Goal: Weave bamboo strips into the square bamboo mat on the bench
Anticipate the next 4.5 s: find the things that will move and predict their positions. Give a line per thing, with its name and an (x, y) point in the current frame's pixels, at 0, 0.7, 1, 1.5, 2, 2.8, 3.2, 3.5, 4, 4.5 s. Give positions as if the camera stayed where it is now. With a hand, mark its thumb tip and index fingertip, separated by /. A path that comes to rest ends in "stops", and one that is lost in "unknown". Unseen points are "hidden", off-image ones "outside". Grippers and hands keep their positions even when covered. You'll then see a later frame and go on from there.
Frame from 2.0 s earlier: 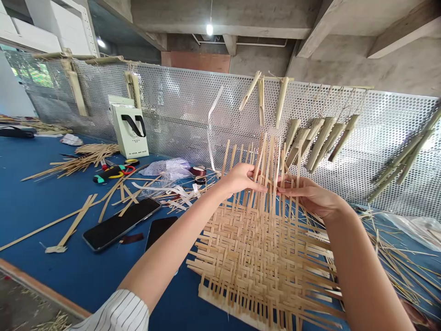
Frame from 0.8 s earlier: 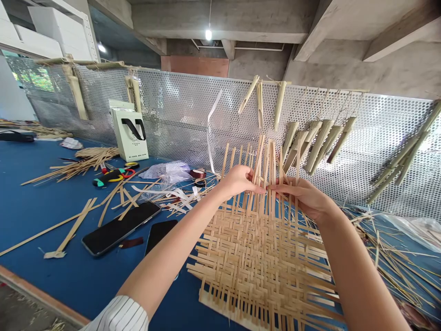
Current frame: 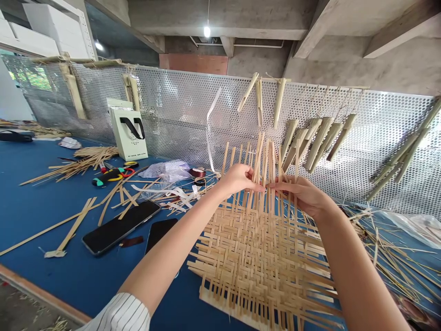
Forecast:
left hand: (265, 193)/(257, 184) (262, 188)/(261, 182) (263, 188)/(260, 182) (263, 188)/(257, 183) (264, 188)/(259, 183) (260, 185)/(257, 181) (261, 185)/(257, 181) (260, 186)/(256, 180) (257, 190)/(256, 178) (256, 188)/(257, 174)
right hand: (270, 187)/(272, 187) (270, 187)/(274, 186) (271, 187)/(274, 185) (274, 188)/(275, 186) (279, 192)/(275, 184) (279, 194)/(273, 187) (276, 195)/(275, 191) (277, 197)/(274, 194) stops

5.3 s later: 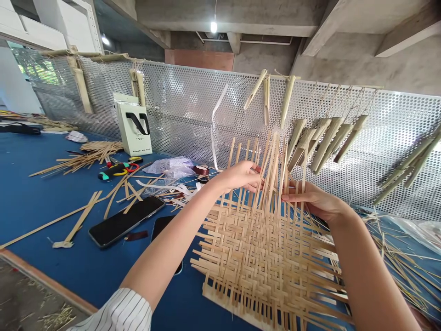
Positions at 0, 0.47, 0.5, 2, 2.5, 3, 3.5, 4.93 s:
left hand: (264, 181)/(261, 175) (263, 177)/(261, 174) (263, 177)/(261, 174) (261, 177)/(253, 168) (259, 178)/(256, 170) (263, 170)/(257, 168) (259, 173)/(257, 176) (261, 190)/(256, 185)

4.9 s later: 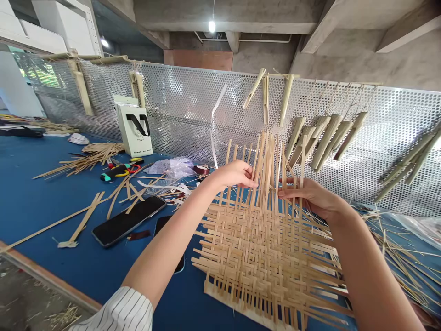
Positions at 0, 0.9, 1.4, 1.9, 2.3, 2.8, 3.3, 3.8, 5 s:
left hand: (260, 188)/(255, 183) (260, 189)/(256, 179) (261, 189)/(257, 183) (261, 189)/(256, 182) (259, 190)/(254, 181) (256, 185)/(255, 178) (254, 178)/(255, 179) (256, 184)/(255, 182) (253, 188)/(254, 185)
right hand: (279, 196)/(276, 188) (295, 212)/(281, 199) (306, 221)/(293, 209) (320, 228)/(301, 214) (315, 217)/(298, 207) (314, 216)/(312, 217) (313, 213)/(310, 211) stops

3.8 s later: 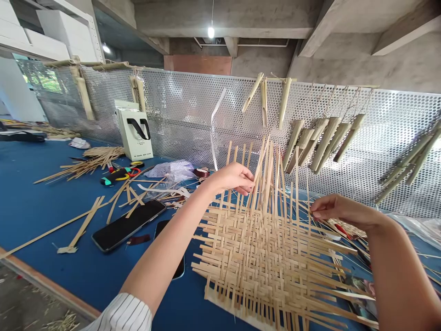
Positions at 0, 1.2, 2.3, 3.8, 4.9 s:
thin bamboo strip: (305, 210) (304, 208) (301, 201) (303, 193) (302, 192)
left hand: (257, 187)/(256, 184) (254, 191)/(255, 188) (256, 178)/(254, 172) stops
right hand: (315, 217)/(311, 215) (314, 216)/(311, 214) (313, 210)/(310, 211) (317, 199)/(314, 194) (314, 197)/(313, 190)

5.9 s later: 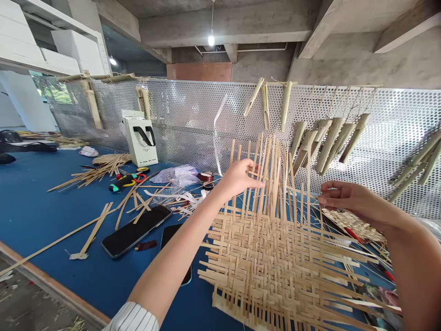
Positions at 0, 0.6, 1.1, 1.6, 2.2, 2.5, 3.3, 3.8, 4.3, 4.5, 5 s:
left hand: (265, 186)/(259, 173) (265, 186)/(260, 174) (251, 184)/(257, 154) (251, 185)/(243, 160) (253, 181)/(247, 172) (248, 185)/(247, 172) (235, 191)/(239, 176) (238, 191)/(237, 185) (233, 194)/(240, 188) stops
right hand: (321, 202)/(319, 194) (321, 202)/(319, 194) (324, 200)/(322, 191) (329, 204)/(330, 192) (329, 202)/(328, 191) (327, 198)/(327, 190) (323, 198)/(323, 191) stops

